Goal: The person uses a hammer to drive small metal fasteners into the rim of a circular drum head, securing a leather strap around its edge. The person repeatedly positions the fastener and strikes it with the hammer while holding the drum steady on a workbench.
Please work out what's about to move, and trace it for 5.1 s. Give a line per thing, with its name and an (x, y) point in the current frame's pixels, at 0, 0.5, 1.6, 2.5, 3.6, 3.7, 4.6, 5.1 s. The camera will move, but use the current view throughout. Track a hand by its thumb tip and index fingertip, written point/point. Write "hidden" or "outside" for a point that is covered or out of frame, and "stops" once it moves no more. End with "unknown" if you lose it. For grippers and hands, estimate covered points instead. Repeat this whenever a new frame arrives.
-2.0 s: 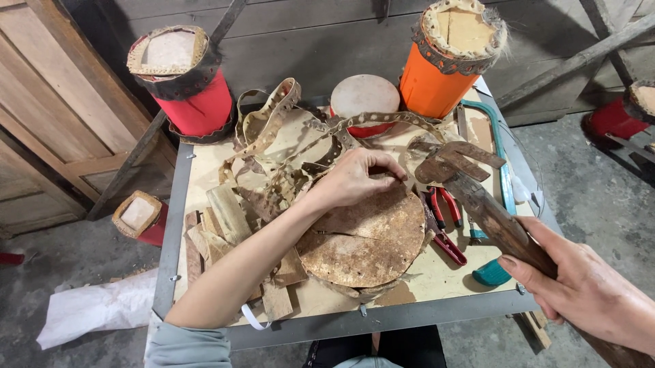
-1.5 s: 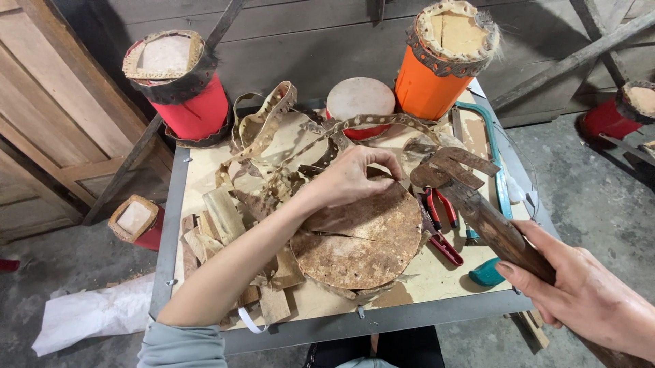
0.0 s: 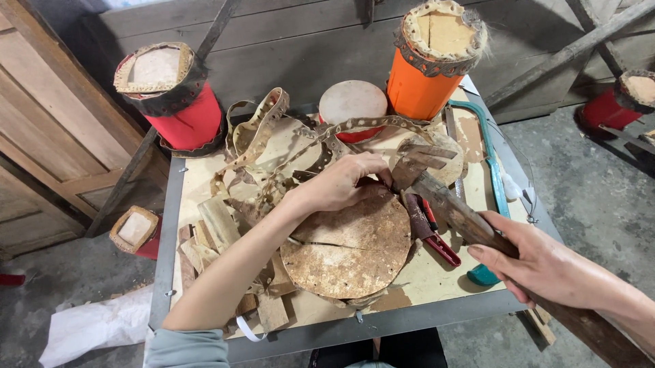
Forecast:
claw hammer with wooden handle: (486, 237) (490, 230) (482, 249) (485, 251) (462, 241) (453, 236) (460, 230) (460, 230)
left hand: (371, 186)/(389, 186) (371, 185)/(391, 185) (388, 191)/(386, 185) (392, 179)/(396, 177) (385, 168)/(393, 161) (386, 167)/(393, 160) (386, 181)/(388, 178) (388, 180)/(394, 173)
right hand: (470, 252)/(468, 258) (477, 228)/(498, 253) (450, 230)/(466, 249) (450, 231)/(465, 245) (428, 213)/(431, 191) (431, 212)/(433, 190) (404, 189)/(399, 179) (401, 199)/(397, 182)

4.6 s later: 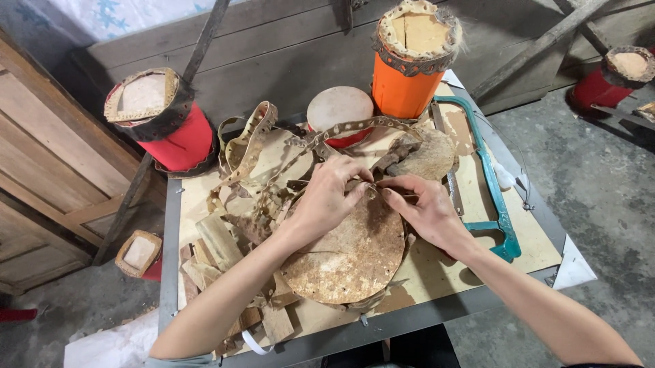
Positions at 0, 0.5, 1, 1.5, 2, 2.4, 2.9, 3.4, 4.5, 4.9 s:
left hand: (365, 187)/(368, 184) (367, 186)/(372, 179) (367, 181)/(372, 177) (377, 181)/(382, 177) (377, 187)/(384, 182) (316, 202)/(319, 193) (311, 240)/(313, 236) (313, 238)/(314, 235) (381, 218)/(386, 209) (374, 190)/(373, 188)
right hand: (385, 194)/(380, 183) (382, 204)/(377, 187) (379, 202)/(375, 181) (371, 215)/(379, 185) (368, 218)/(373, 194) (371, 224)/(372, 203) (362, 223)/(363, 190) (390, 245)/(382, 188) (407, 242)/(403, 235) (402, 245)/(397, 229)

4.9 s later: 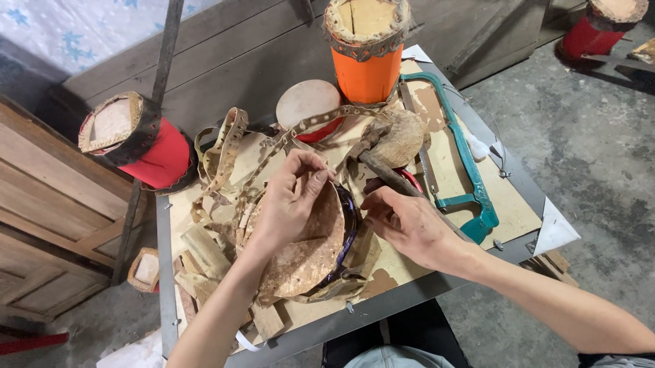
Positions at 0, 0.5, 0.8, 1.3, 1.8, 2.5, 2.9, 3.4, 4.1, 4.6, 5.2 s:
left hand: (325, 174)/(325, 172) (329, 185)/(329, 183) (333, 192)/(336, 187) (335, 194)/(337, 189) (339, 203)/(344, 198) (346, 205)/(351, 199) (347, 208)/(347, 204) (345, 210)/(348, 205) (343, 212)/(345, 207) (342, 206)/(339, 206) (342, 209)/(337, 206)
right hand: (365, 225)/(360, 209) (364, 221)/(360, 209) (367, 222)/(356, 210) (364, 231)/(356, 223) (365, 230)/(358, 226) (365, 228)/(359, 226) (367, 227)/(361, 225) (369, 213)/(353, 205) (368, 215)/(350, 208) (441, 170)/(456, 154) (452, 159)/(468, 142)

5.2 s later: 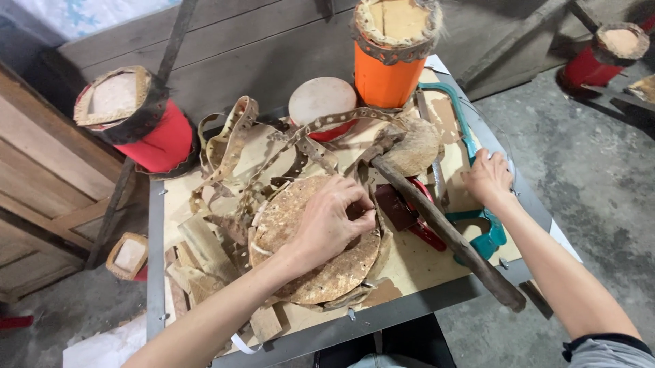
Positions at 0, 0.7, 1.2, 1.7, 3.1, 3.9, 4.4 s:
claw hammer with wooden handle: (435, 219) (435, 224) (448, 219) (461, 271) (452, 267) (454, 266) (450, 273)
left hand: (371, 217)/(366, 214) (372, 218)/(366, 216) (373, 223)/(365, 224) (371, 223)/(361, 225) stops
right hand: (464, 174)/(481, 159) (416, 218)/(428, 197) (448, 214)/(457, 218) (494, 309)/(488, 266) (492, 302)/(489, 253) (494, 306)/(489, 247) (492, 309)/(486, 263)

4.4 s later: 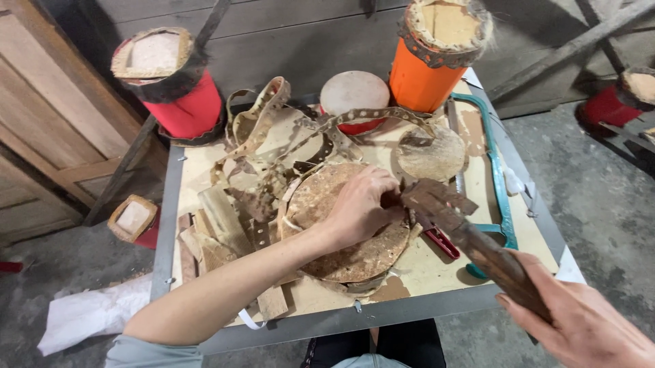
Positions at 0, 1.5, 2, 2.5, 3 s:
claw hammer with wooden handle: (489, 258) (502, 262) (503, 245) (508, 241) (524, 247)
left hand: (398, 209)/(388, 212) (403, 210)/(396, 210) (396, 207)/(392, 210) (401, 210)/(404, 207) (410, 220)/(408, 210)
right hand: (507, 307)/(505, 264) (512, 309)/(513, 253) (514, 294)/(513, 255) (522, 292)/(521, 253) (527, 287)/(526, 259)

